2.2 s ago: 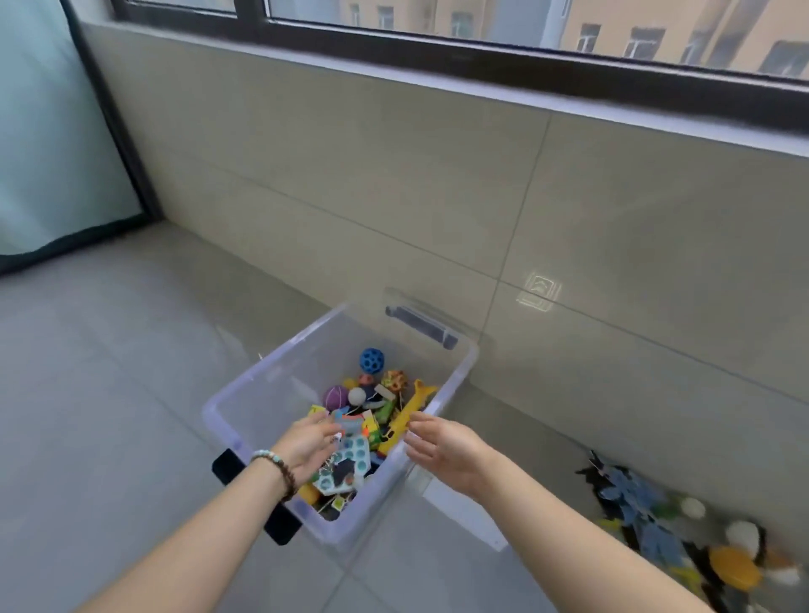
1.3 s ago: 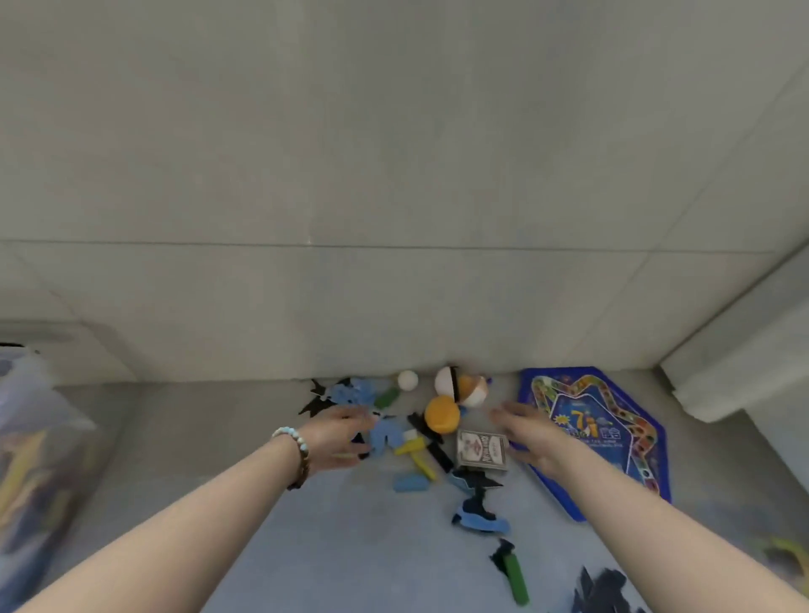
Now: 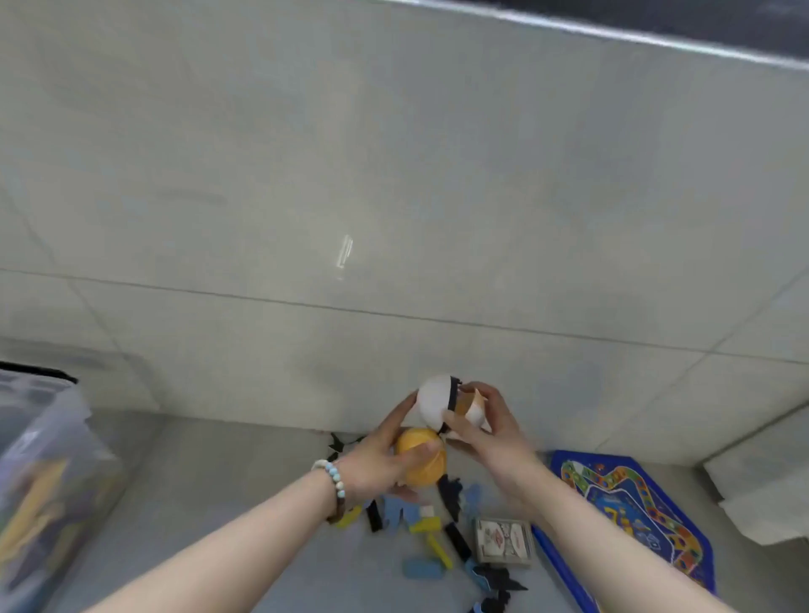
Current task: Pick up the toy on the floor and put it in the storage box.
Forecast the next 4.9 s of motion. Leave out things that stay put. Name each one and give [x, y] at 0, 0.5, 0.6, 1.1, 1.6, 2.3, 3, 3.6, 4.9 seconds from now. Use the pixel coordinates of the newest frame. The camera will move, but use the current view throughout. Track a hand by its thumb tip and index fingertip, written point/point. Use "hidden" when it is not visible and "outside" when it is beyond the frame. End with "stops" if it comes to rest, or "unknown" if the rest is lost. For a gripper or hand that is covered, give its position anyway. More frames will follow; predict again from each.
orange ball: [421, 456] outside outside outside outside stops
white hinged capsule ball with black band: [450, 403] [114, 418] [40, 441] outside outside hidden hidden hidden hidden
small white ball: [428, 447] [428, 447] [428, 447] [428, 447] [428, 447] [428, 444] [314, 480] [331, 483] outside
large bunch of blue and black puzzle pieces: [344, 446] [344, 446] [344, 446] [344, 446] [344, 446] [366, 458] [360, 463] [365, 459] outside
green block: [404, 462] [404, 462] [404, 462] [404, 462] [404, 462] [404, 462] [407, 459] [395, 464] outside
left hand: [440, 438]/[419, 388] outside outside outside [269, 484]/[264, 462] [358, 440]/[365, 447] [335, 471]/[320, 467] [345, 474]/[324, 462] outside
right hand: [445, 413]/[460, 389] outside outside outside/[12, 518] [434, 442]/[447, 430] [421, 442]/[431, 441] [373, 460]/[413, 443] [363, 470]/[378, 475] outside

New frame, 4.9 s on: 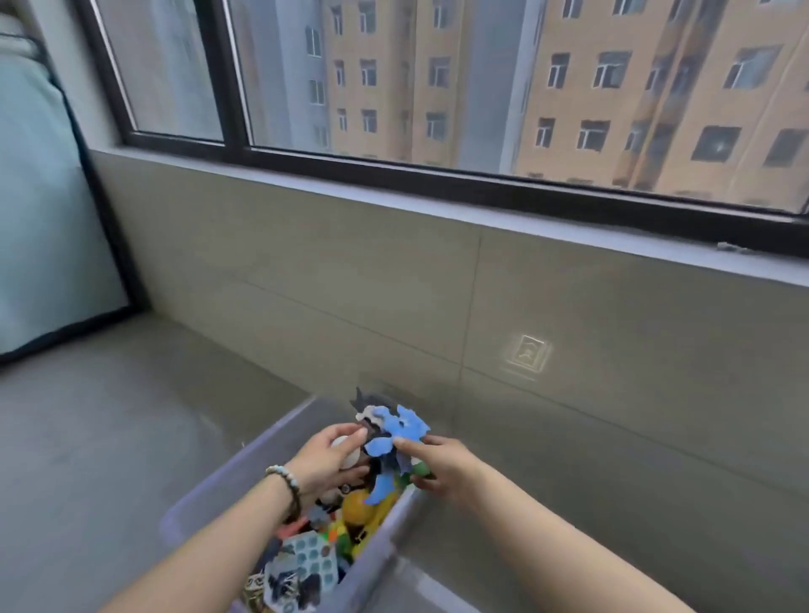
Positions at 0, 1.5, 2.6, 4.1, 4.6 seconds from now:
long pale blue puzzle piece: hidden [548, 553] [546, 554] [564, 589] [582, 590]
left hand: [366, 431]/[366, 431] [615, 611]/[589, 598] [539, 562]/[523, 534] [576, 611]/[574, 606] outside/[593, 611]
right hand: [390, 440]/[410, 440] outside [606, 612]/[611, 600] outside outside

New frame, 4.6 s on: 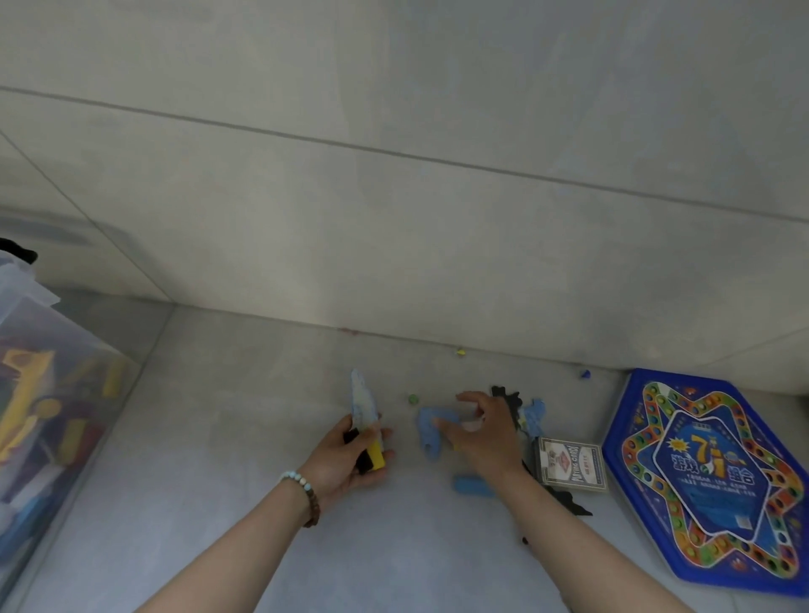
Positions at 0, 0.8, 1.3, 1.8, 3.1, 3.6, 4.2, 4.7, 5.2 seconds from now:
long pale blue puzzle piece: [363, 402] [344, 397] [257, 353] outside hidden hidden hidden hidden hidden
yellow block: [375, 452] [365, 452] [277, 430] outside hidden hidden hidden hidden hidden
black block: [360, 455] [334, 435] hidden hidden hidden hidden hidden hidden hidden
blue arch-shaped puzzle piece: [436, 428] [361, 438] [240, 425] hidden hidden hidden hidden hidden hidden
small green marble: [413, 399] [420, 394] [207, 437] outside hidden hidden hidden hidden hidden
light blue block: [471, 485] [471, 485] [471, 485] [471, 485] [471, 485] [476, 483] [415, 438] [394, 435] [429, 441]
yellow block: [494, 470] [494, 470] [494, 470] [494, 470] [494, 470] [492, 466] [426, 464] [400, 466] [424, 483]
pair of yellow and white blocks: [475, 436] [475, 436] [475, 436] [475, 436] [475, 436] [475, 436] [471, 434] [466, 445] [436, 474]
left hand: [377, 423]/[382, 413] [365, 421]/[367, 409] [282, 394]/[286, 387] outside [453, 480]/[444, 445] [468, 481]/[467, 458] [425, 439]/[434, 447] [399, 433]/[415, 444] [439, 438]/[451, 454]
right hand: [436, 417]/[452, 395] [413, 395]/[417, 385] [381, 394]/[375, 390] outside [512, 484]/[517, 457] [506, 476]/[501, 464] [469, 457]/[467, 452] [459, 456]/[462, 432] [525, 461]/[536, 444]

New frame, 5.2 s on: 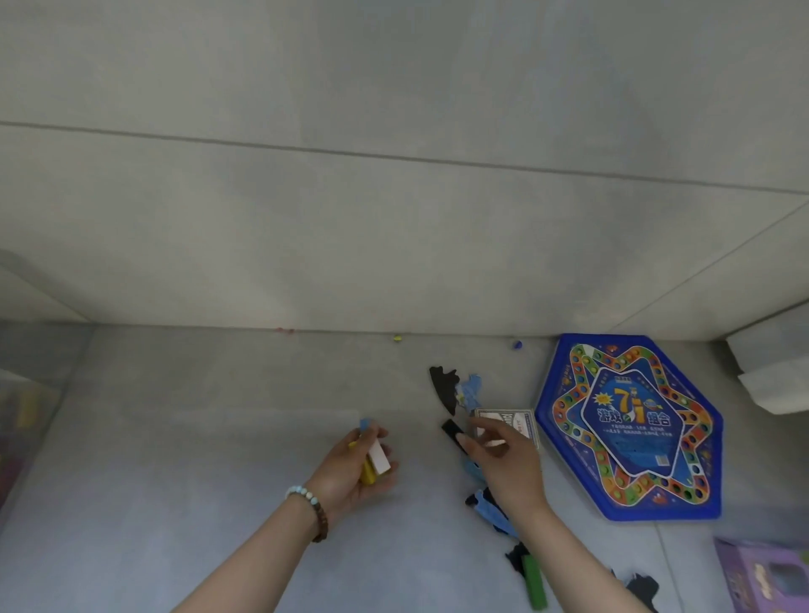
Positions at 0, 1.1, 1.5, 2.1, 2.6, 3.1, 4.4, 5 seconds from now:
yellow block: [364, 468] [26, 489] outside hidden hidden hidden hidden hidden
playing card box: [508, 427] [172, 407] outside outside stops
black block: [454, 434] [454, 434] [454, 434] [454, 434] [454, 434] [454, 434] [431, 379] [446, 399]
blue and black puzzle pieces with a red bit: [487, 499] [487, 499] [487, 499] [487, 499] [487, 499] [498, 477] [512, 456] [495, 421]
left hand: [375, 423]/[389, 437] [36, 399]/[119, 421] unknown
right hand: [457, 432]/[468, 416] [40, 511]/[103, 382] outside [230, 423]/[259, 357] [496, 480]/[510, 439] [480, 497]/[489, 441] [494, 453]/[510, 451] [482, 421]/[503, 401]

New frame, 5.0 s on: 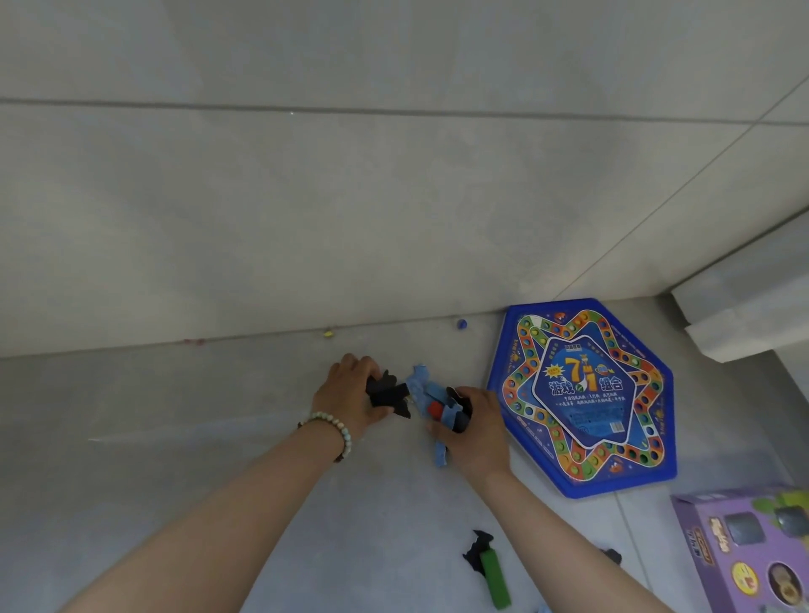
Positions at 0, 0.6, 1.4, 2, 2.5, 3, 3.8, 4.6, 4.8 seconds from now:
black block: [389, 394] [394, 410] [260, 369] hidden hidden hidden hidden hidden hidden
black curved puzzle piece: [391, 394] [384, 404] [287, 359] hidden hidden hidden hidden hidden hidden
blue and black puzzle pieces with a red bit: [444, 411] [437, 410] [356, 391] hidden hidden hidden hidden hidden hidden
green block: [494, 579] [494, 579] [494, 579] [494, 579] [494, 579] [494, 579] [496, 583] [515, 591] [519, 602]
stack of black and blue puzzle pieces: outside outside outside outside outside outside [566, 609] [537, 609] [540, 611]
left hand: [389, 405]/[376, 374] [391, 424]/[378, 389] [276, 374]/[279, 383] unknown
right hand: [428, 414]/[450, 388] [424, 415]/[439, 405] [317, 390]/[336, 397] unknown

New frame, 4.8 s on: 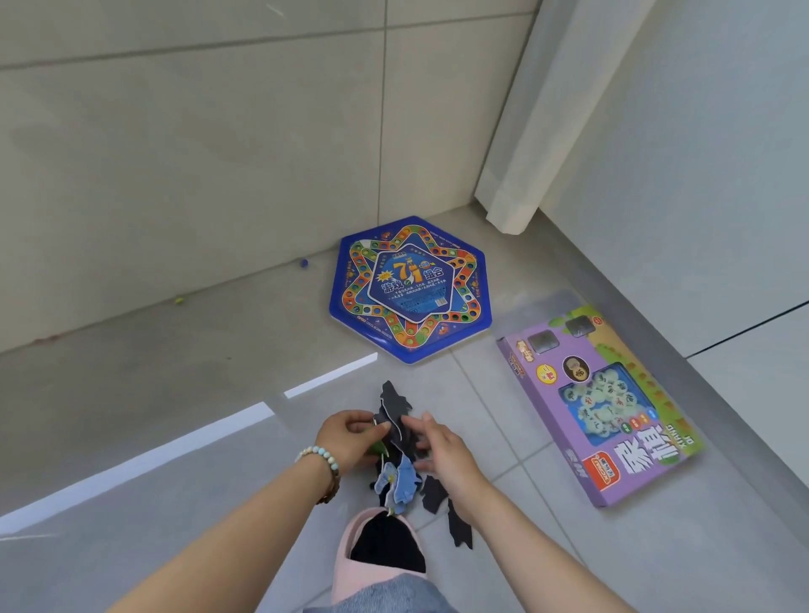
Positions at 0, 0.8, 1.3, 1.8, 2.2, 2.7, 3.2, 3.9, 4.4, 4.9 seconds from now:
green block: [377, 446] [185, 412] hidden hidden hidden hidden hidden hidden hidden hidden
stack of black and blue puzzle pieces: [397, 449] [236, 400] hidden hidden hidden hidden hidden hidden hidden hidden
long black puzzle piece: [460, 526] [460, 526] [460, 526] [460, 526] [460, 526] [441, 504] [394, 471] [366, 453] [289, 425] [255, 442]
small bunch of blue and black puzzle pieces: hidden [405, 479] [405, 479] [405, 479] [405, 479] [398, 471] [397, 418] [389, 407] [376, 413] [365, 430]
left hand: [389, 424]/[376, 419] [238, 352]/[246, 355] unknown
right hand: [424, 417]/[398, 419] [258, 396]/[287, 367] unknown

